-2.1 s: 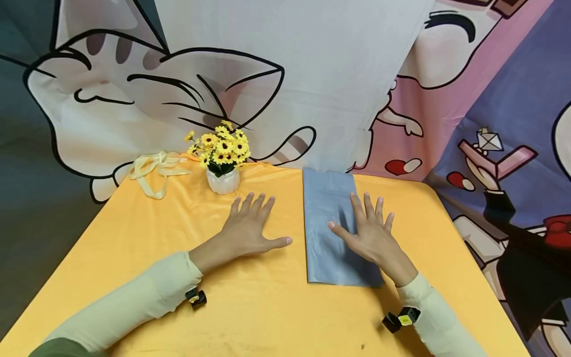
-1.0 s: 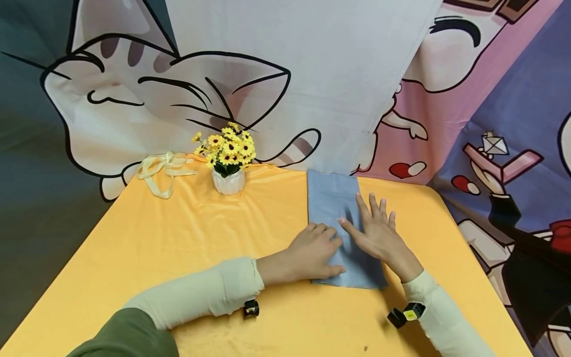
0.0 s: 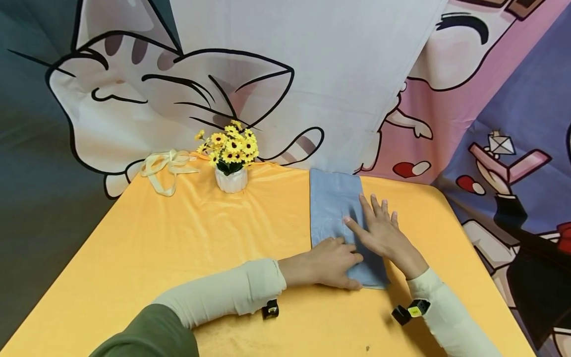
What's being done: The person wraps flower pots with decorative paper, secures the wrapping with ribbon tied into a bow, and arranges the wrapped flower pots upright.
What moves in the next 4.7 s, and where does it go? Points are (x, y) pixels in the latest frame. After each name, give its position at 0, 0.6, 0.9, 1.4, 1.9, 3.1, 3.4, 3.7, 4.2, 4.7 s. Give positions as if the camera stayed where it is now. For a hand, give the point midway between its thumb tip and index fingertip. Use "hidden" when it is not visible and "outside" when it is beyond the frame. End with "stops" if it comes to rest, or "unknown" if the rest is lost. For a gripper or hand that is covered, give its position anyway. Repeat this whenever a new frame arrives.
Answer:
blue wrapping paper sheet: (342, 224) (343, 225) (342, 225) (342, 225) (341, 225) (337, 220) (329, 223) (316, 225) (310, 222) (309, 222)
left hand: (360, 277) (354, 272) (348, 258) (333, 252) (333, 256) (318, 248) (298, 256) (283, 266) (264, 270) unknown
right hand: (353, 207) (367, 206) (377, 210) (369, 215) (355, 214) (342, 218) stops

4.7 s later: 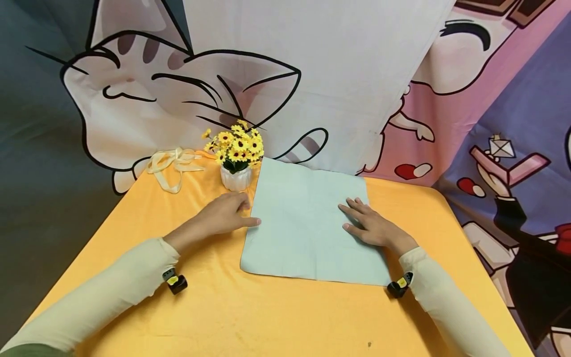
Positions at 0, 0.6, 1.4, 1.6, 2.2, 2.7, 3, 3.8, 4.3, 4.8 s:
white pot of yellow flowers: (236, 161) (236, 161) (236, 161) (236, 161) (237, 161) (236, 161) (237, 161) (235, 160) (261, 162) (306, 180)

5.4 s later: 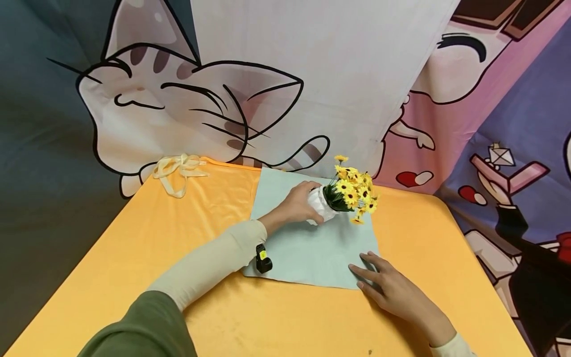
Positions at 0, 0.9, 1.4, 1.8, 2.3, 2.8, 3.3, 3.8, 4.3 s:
white pot of yellow flowers: (339, 197) (358, 215) (359, 215) (358, 216) (356, 215) (356, 215) (356, 215) (349, 215) (349, 215)
left hand: (323, 204) (341, 210) (344, 210) (344, 213) (333, 204) (299, 200) (266, 204) (257, 203) (262, 203)
right hand: (353, 277) (354, 278) (354, 277) (354, 277) (354, 277) (354, 274) (349, 248) (340, 214) (339, 212)

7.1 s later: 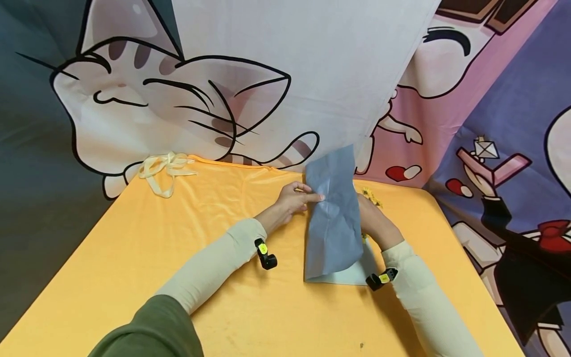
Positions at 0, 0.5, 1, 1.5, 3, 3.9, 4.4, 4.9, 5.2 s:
blue wrapping paper sheet: (334, 218) (334, 218) (335, 218) (336, 216) (334, 227) (331, 220) (340, 211) (337, 204) (330, 203)
white pot of yellow flowers: hidden hidden (368, 216) (366, 200) (366, 213) (365, 196) (361, 195) (342, 180) (332, 177)
left hand: (317, 194) (316, 193) (316, 193) (316, 193) (326, 191) (332, 205) (332, 205) (330, 203) (325, 208)

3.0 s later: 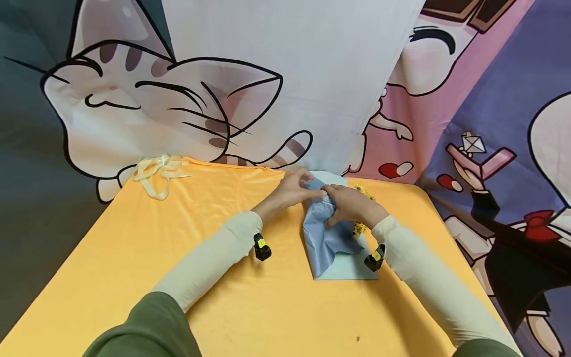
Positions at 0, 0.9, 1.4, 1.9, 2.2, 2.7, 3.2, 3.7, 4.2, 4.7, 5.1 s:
blue wrapping paper sheet: (328, 224) (326, 218) (334, 208) (331, 202) (324, 201) stops
white pot of yellow flowers: (360, 210) (358, 193) (354, 193) (335, 178) (325, 175) (324, 174) stops
left hand: (320, 189) (326, 202) (326, 203) (324, 201) (319, 206) (314, 204) stops
right hand: (322, 207) (329, 208) (321, 228) (327, 218) (330, 211) (331, 209) (332, 210) (332, 213) (330, 212) stops

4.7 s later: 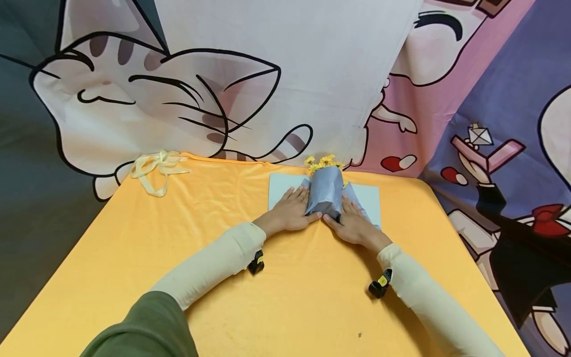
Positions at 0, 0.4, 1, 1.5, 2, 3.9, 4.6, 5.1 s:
blue wrapping paper sheet: (326, 194) (323, 193) (288, 189) (273, 189) (274, 188) (270, 196) stops
white pot of yellow flowers: (325, 168) (322, 166) (285, 162) (271, 162) (271, 162) (273, 165) stops
left hand: (315, 201) (311, 200) (278, 196) (263, 196) (263, 197) (224, 187) (242, 166) unknown
right hand: (331, 207) (328, 206) (295, 201) (281, 198) (280, 196) (268, 182) stops

